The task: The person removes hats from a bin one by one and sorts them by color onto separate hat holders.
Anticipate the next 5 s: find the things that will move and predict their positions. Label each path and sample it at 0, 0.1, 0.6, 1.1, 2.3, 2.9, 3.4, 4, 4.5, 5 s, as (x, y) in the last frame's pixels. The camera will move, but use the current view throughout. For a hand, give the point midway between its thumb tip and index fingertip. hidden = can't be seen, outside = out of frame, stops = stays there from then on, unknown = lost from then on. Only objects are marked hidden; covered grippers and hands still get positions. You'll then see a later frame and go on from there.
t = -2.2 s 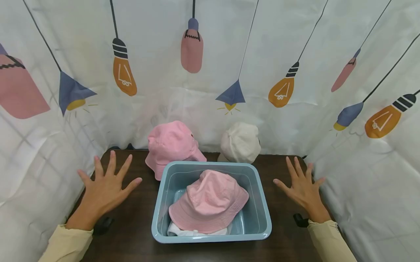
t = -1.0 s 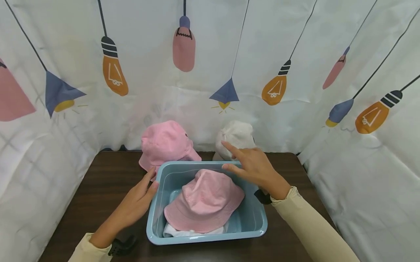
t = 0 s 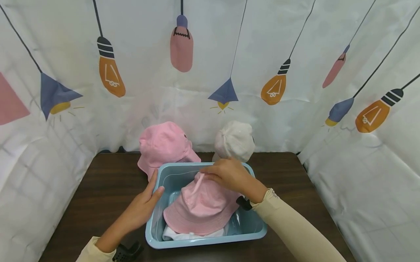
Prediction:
pink bucket hat: (202, 204) (202, 204) (202, 204) (203, 198) (199, 149) (188, 130) (168, 120) (157, 131) (158, 137) (162, 140)
left hand: (151, 179) (151, 179) (151, 180) (151, 180) (151, 179) (151, 180) (151, 180) (151, 181) (151, 181) (141, 172)
right hand: (197, 177) (197, 178) (201, 178) (206, 173) (206, 120) (192, 93) (174, 87) (163, 99) (164, 109) (166, 113)

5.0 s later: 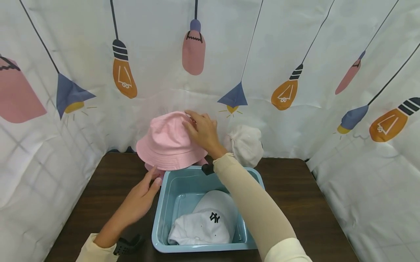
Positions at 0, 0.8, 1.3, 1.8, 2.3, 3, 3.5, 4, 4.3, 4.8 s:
left hand: (150, 173) (133, 155) (138, 154) (140, 158) (141, 161) (131, 153) (134, 147) (136, 152) (139, 154) (140, 156)
right hand: (177, 115) (200, 146) (194, 145) (193, 146) (194, 149) (199, 146) (199, 147) (198, 154) (197, 158) (199, 153)

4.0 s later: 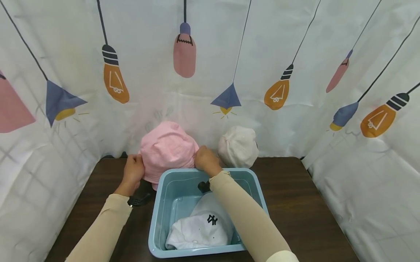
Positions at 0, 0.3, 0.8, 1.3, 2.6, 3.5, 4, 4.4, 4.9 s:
white baseball cap with black logo: (203, 224) (203, 224) (203, 224) (203, 224) (203, 224) (201, 224) (201, 227) (206, 223) (204, 208)
left hand: (131, 156) (133, 158) (134, 160) (126, 160) (158, 187) (156, 191) stops
right hand: (193, 156) (192, 160) (194, 155) (189, 152) (184, 248) (189, 252) (191, 242) (199, 222) (208, 200)

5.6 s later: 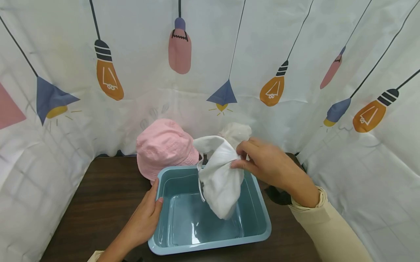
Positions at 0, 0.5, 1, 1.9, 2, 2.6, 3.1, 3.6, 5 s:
white baseball cap with black logo: (220, 173) (251, 147) (261, 132) (261, 123) (262, 121) (239, 127) (238, 141) stops
left hand: (152, 189) (152, 189) (153, 189) (152, 189) (152, 189) (152, 189) (152, 189) (163, 178) (204, 135)
right hand: (232, 166) (268, 131) (271, 116) (266, 100) (267, 99) (244, 109) (231, 127) (251, 121) (251, 175)

